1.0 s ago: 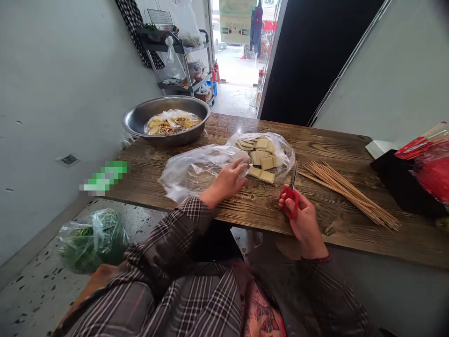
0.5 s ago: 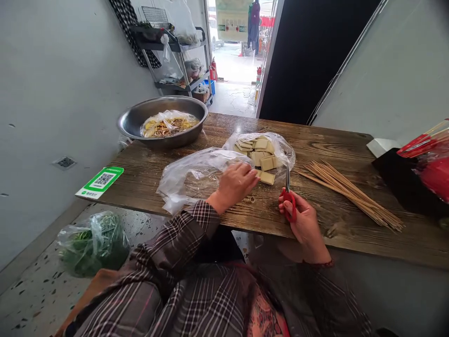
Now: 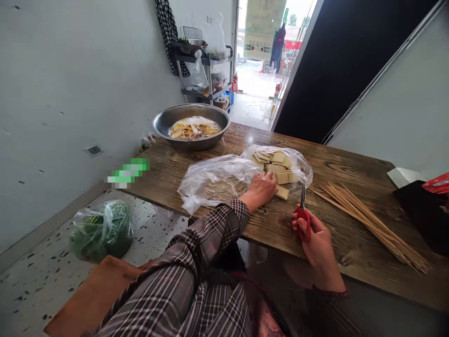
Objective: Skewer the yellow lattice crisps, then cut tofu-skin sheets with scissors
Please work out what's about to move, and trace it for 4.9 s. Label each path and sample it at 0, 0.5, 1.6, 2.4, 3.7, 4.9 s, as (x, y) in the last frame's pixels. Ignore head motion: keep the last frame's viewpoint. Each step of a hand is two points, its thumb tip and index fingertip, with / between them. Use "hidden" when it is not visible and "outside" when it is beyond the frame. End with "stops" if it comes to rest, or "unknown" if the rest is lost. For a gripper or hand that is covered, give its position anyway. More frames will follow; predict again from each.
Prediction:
red-handled scissors: (302, 214) (302, 215) (264, 215) (251, 199) (257, 203) (250, 203)
beige tofu-skin sheet: (279, 191) (280, 193) (223, 188) (221, 170) (222, 182) (225, 183)
left hand: (277, 189)/(272, 185) (276, 193)/(274, 183) (222, 187)/(216, 184) (219, 175)/(217, 170) (221, 187)/(216, 182) (224, 189)/(219, 184)
right hand: (298, 218)/(299, 209) (298, 219)/(299, 210) (262, 233)/(257, 206) (247, 203)/(241, 191) (253, 206)/(248, 197) (247, 208)/(242, 198)

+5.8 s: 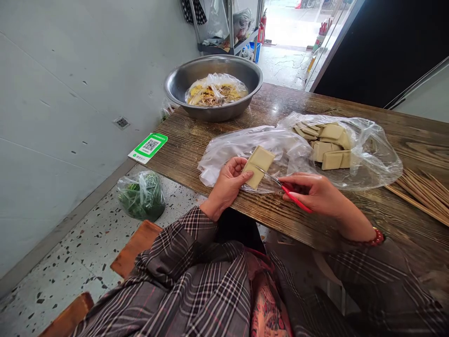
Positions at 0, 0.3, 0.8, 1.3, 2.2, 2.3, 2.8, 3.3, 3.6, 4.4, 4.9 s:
red-handled scissors: (286, 190) (285, 187) (282, 186) (290, 181) (283, 188) (283, 188) (282, 189) (281, 186) (279, 188) (279, 187) (276, 186)
beige tofu-skin sheet: (257, 167) (259, 167) (262, 173) (258, 172) (250, 164) (251, 164) (253, 165) (253, 163) (258, 167) (258, 168) (264, 174)
left hand: (257, 173)/(249, 166) (255, 168)/(256, 170) (261, 172)/(263, 173) (259, 173)/(256, 168) (256, 170)/(251, 162) (257, 171)/(252, 163) (258, 172)/(252, 163) (254, 166)/(252, 168) (261, 171)/(258, 174) (255, 167)/(253, 170) (261, 172)/(261, 177)
right hand: (283, 195)/(275, 183) (284, 193)/(276, 183) (281, 192)/(273, 183) (282, 186)/(279, 174) (281, 194)/(274, 180) (281, 194)/(274, 180) (280, 193)/(272, 181) (282, 191)/(274, 181) (279, 191)/(272, 179) (278, 192)/(272, 180) (273, 191)/(269, 186)

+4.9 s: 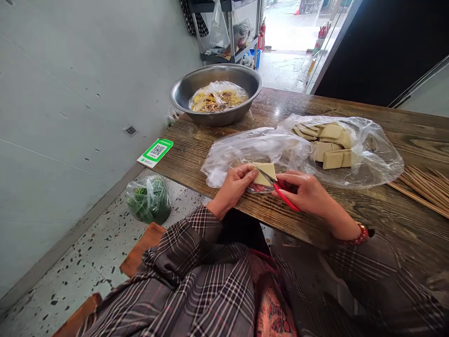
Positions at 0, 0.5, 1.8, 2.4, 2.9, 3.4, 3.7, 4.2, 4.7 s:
red-handled scissors: (276, 185) (287, 174) (283, 180) (282, 183) (283, 183) (284, 183) (282, 183) stops
beige tofu-skin sheet: (264, 174) (249, 167) (249, 155) (253, 157) (255, 159) (256, 159) (261, 163) (260, 164) (263, 167)
left hand: (261, 172)/(261, 177) (248, 162)/(247, 162) (252, 159)/(241, 153) (257, 163)/(248, 158) (260, 165)/(252, 160) (258, 162)/(256, 162) (263, 167)/(261, 168) (261, 165)/(260, 166) (263, 166)/(263, 171)
right hand: (273, 190)/(270, 186) (286, 176)/(282, 169) (281, 184)/(276, 172) (281, 187)/(276, 176) (282, 187)/(275, 177) (282, 187)/(276, 178) (279, 189)/(275, 178) (280, 189)/(275, 179) (277, 188)/(273, 177)

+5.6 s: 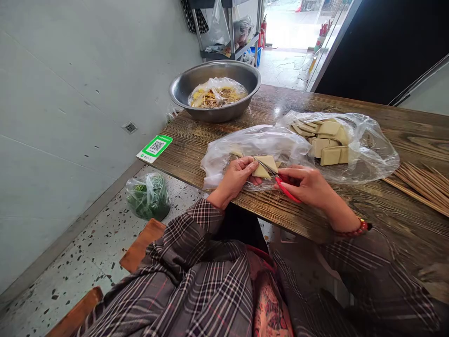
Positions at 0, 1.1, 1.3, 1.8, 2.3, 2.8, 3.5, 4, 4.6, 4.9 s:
red-handled scissors: (278, 180) (297, 167) (295, 168) (298, 161) (296, 165) (394, 136) stops
crumpled clear plastic bag: (253, 153) (254, 154) (251, 155) (255, 141) (254, 142) (255, 150) (257, 144) stops
beige tofu-skin sheet: (265, 167) (275, 161) (275, 161) (275, 161) (275, 161) (275, 161) (275, 161) (275, 161) (275, 161) hidden
stack of tofu-skin sheets: (335, 155) (335, 155) (335, 155) (335, 155) (335, 155) (335, 155) (335, 155) (333, 150) (329, 148) (340, 146)
left hand: (263, 163)/(261, 169) (248, 143)/(248, 138) (246, 141)/(245, 135) (261, 115)/(259, 102) (267, 129)/(264, 119) (261, 138)/(252, 132) (321, 147)/(317, 137) (329, 152)/(318, 152) (321, 142)/(319, 139) (336, 137)/(319, 130)
right hand: (276, 184)/(271, 176) (293, 166)/(291, 157) (293, 168)/(290, 159) (298, 163)/(297, 150) (298, 165)/(295, 156) (395, 128)/(377, 125) (401, 125)/(382, 125) (402, 125)/(381, 124) (408, 124)/(385, 124) (405, 125)/(384, 125)

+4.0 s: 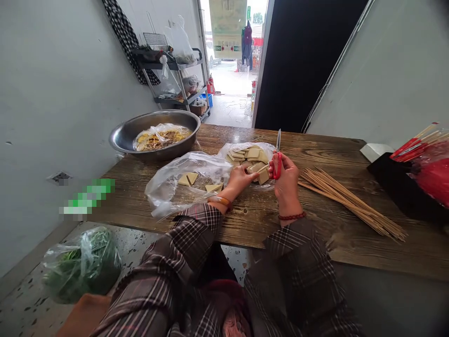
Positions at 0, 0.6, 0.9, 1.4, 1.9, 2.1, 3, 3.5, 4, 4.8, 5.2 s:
red-handled scissors: (277, 159) (279, 159) (278, 159) (267, 163) (250, 174) (243, 178) (243, 178) (243, 178) (243, 178) (238, 184) (237, 184)
stack of tofu-skin sheets: (259, 172) (252, 172) (248, 172) (215, 190) (209, 201) (209, 202) (212, 205) stops
beige tofu-skin sheet: hidden hidden hidden hidden hidden hidden (200, 210) (204, 218) (204, 201) (207, 206) (202, 207)
left hand: (258, 174)/(252, 175) (247, 168)/(246, 166) (241, 166)/(236, 162) (204, 187)/(204, 180) (196, 210)/(195, 194) (196, 212)/(194, 198) (203, 216)/(197, 208) (208, 219)/(210, 216) (199, 207)/(206, 200) (198, 213)/(198, 203) (200, 212)/(195, 210)
right hand: (275, 154)/(273, 153) (277, 153)/(274, 153) (275, 154)/(274, 153) (263, 161)/(263, 157) (245, 175)/(246, 164) (239, 180)/(240, 168) (240, 181)/(239, 169) (239, 181)/(240, 169) (239, 180)/(239, 169) (234, 187)/(233, 174) (232, 190)/(231, 177)

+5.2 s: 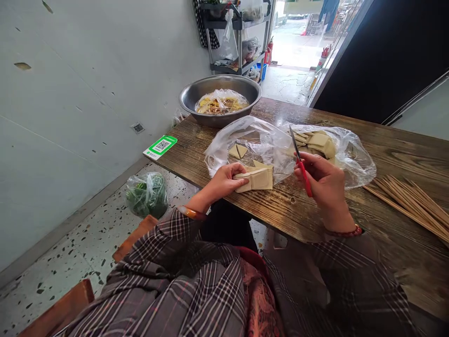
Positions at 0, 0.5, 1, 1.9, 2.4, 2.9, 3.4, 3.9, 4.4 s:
red-handled scissors: (300, 165) (275, 185) (276, 182) (274, 181) (275, 181) (278, 176) (279, 176) (274, 166) (273, 170)
beige tofu-skin sheet: (253, 178) (243, 156) (252, 162) (256, 170) (255, 172) (246, 157) (252, 144) (248, 135) (245, 144)
left hand: (250, 182)/(245, 178) (241, 156)/(236, 152) (254, 161)/(249, 157) (260, 167)/(255, 164) (260, 168)/(255, 166) (247, 153)/(240, 151) (253, 148)/(251, 138) (246, 137)/(247, 133) (245, 149)/(240, 145)
right hand: (293, 169)/(294, 154) (271, 192)/(267, 178) (271, 188)/(266, 176) (270, 186)/(265, 179) (270, 187)/(265, 178) (274, 182)/(269, 172) (273, 180)/(271, 170) (267, 169)/(267, 163) (265, 176)/(265, 169)

